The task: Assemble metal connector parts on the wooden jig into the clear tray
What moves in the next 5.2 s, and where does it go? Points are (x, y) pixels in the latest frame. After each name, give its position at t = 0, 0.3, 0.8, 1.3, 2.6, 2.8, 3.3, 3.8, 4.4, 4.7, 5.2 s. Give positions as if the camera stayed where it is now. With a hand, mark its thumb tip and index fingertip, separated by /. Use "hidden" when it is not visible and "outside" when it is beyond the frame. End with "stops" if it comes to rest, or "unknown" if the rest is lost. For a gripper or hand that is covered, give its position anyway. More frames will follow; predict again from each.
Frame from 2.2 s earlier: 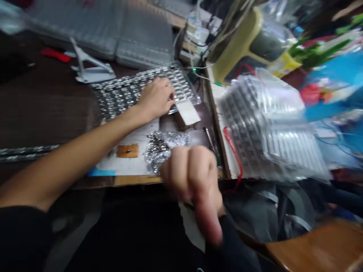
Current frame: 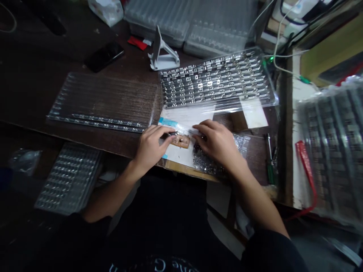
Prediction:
silver metal connector: (172, 134) (186, 138) (187, 139) (181, 132) hidden hidden hidden (138, 125) stops
silver metal connector: hidden hidden hidden hidden hidden hidden hidden (189, 123) (180, 140) (176, 135) (171, 133)
left hand: (175, 136)/(176, 133) (187, 140)/(187, 138) (188, 140)/(187, 141) (179, 133)/(179, 133) (166, 113)/(167, 112) (211, 102)/(215, 101) (252, 94)/(252, 93) (185, 124)/(189, 120) (179, 141)/(180, 139) (174, 135)/(176, 135) (172, 135)/(173, 133)
right hand: (193, 135)/(190, 129) (199, 135)/(199, 136) (204, 129)/(195, 130) (195, 135)/(187, 134) (196, 136)/(197, 139) (197, 134)/(194, 134) (200, 133)/(196, 133) (197, 133)/(190, 132) (194, 136)/(188, 135) (189, 138)/(184, 137) (184, 143)/(182, 141)

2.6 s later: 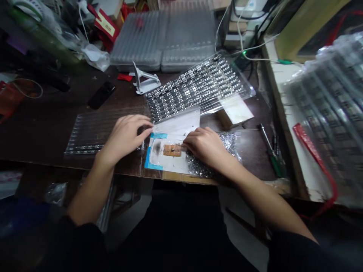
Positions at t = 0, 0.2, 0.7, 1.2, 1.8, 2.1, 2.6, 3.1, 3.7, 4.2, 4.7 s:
silver metal connector: hidden hidden hidden (164, 135) (166, 151) (160, 147) (157, 147) (174, 148) (159, 143) (126, 139) (131, 145)
left hand: (151, 129)/(153, 128) (187, 111)/(191, 109) (226, 94)/(224, 94) (167, 136)/(170, 131) (168, 151)/(170, 150) (163, 148)/(164, 147) (162, 148)/(163, 145) (176, 149)/(176, 148) (163, 144)/(163, 142) (130, 140)/(131, 137) (133, 142)/(134, 144)
right hand: (183, 144)/(187, 146) (185, 141)/(184, 142) (188, 140)/(186, 141) (184, 140)/(179, 141) (182, 144)/(178, 144) (178, 147)/(176, 147) (175, 153)/(173, 151) (186, 152)/(187, 154) (183, 143)/(177, 146) (172, 155)/(168, 158) (182, 151)/(180, 150)

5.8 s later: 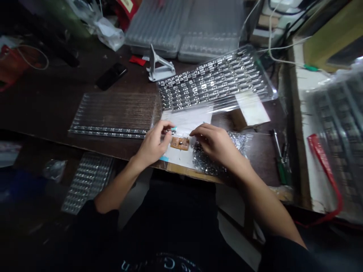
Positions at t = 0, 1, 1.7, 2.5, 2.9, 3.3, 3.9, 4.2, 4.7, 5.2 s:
silver metal connector: (172, 130) (175, 144) (175, 141) (183, 141) (138, 122) (140, 125) hidden hidden hidden (137, 127)
left hand: (170, 132)/(173, 128) (174, 142)/(175, 143) (176, 139)/(174, 139) (182, 140)/(180, 140) (138, 124)/(139, 120) (140, 126)/(142, 124) (140, 118)/(143, 117) (221, 93)/(224, 93) (260, 87)/(258, 85) (180, 130)/(182, 129)
right hand: (198, 135)/(188, 137) (186, 139)/(180, 143) (189, 144)/(189, 142) (195, 133)/(192, 134) (181, 146)/(178, 147) (185, 141)/(182, 140) (200, 148)/(198, 150) (201, 146)/(195, 148) (201, 140)/(190, 141) (195, 137)/(188, 137)

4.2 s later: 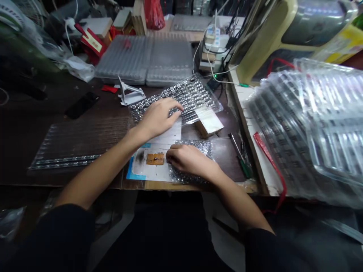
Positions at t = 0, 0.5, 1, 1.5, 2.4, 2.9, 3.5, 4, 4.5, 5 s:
silver metal connector: hidden hidden (149, 146) (150, 157) (142, 155) (157, 156) (139, 152) (107, 144) (117, 148) hidden
left hand: (179, 112)/(183, 111) (210, 104)/(209, 102) (151, 146)/(154, 145) (154, 159)/(155, 157) (148, 156)/(149, 152) (161, 157)/(161, 155) (143, 152)/(143, 149) (109, 144)/(111, 142) (114, 147)/(117, 148) (144, 130)/(146, 129)
right hand: (174, 158)/(169, 160) (173, 152)/(163, 154) (167, 151)/(162, 152) (165, 149)/(160, 150) (162, 159)/(160, 156) (172, 157)/(172, 159) (167, 153)/(162, 157) (157, 161)/(154, 160) (167, 156)/(166, 154) (177, 155)/(175, 157)

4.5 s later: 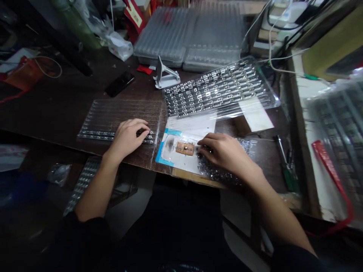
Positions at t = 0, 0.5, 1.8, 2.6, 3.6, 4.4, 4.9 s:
silver metal connector: hidden hidden (183, 148) (176, 143) (184, 141) (150, 129) (149, 132)
left hand: (146, 130)/(147, 132) (178, 117)/(180, 117) (183, 148)/(184, 148) (178, 145)/(178, 143) (184, 143)/(184, 142) (147, 130)/(149, 127) (146, 131)/(148, 132)
right hand: (199, 149)/(196, 146) (209, 149)/(206, 152) (194, 144)/(189, 145) (190, 151)/(191, 147) (202, 145)/(195, 144) (199, 146)/(196, 146) (195, 146)/(187, 148)

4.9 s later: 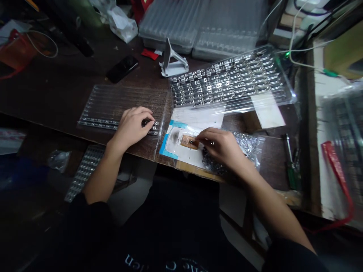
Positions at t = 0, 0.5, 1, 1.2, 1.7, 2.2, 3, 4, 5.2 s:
silver metal connector: hidden hidden (195, 103) (198, 116) (189, 141) (189, 141) (180, 139) (196, 141) (152, 116)
left hand: (152, 121)/(153, 122) (164, 114)/(169, 112) (197, 105)/(198, 104) (194, 119)/(198, 116) (191, 142)/(190, 141) (192, 142)/(190, 140) (182, 141)/(183, 138) (198, 141)/(197, 141) (150, 117)/(151, 115)
right hand: (203, 140)/(194, 141) (189, 149)/(185, 150) (213, 144)/(211, 147) (213, 142)/(209, 144) (213, 134)/(200, 135) (206, 138)/(196, 138) (191, 146)/(186, 148) (210, 145)/(208, 147) (193, 146)/(188, 145)

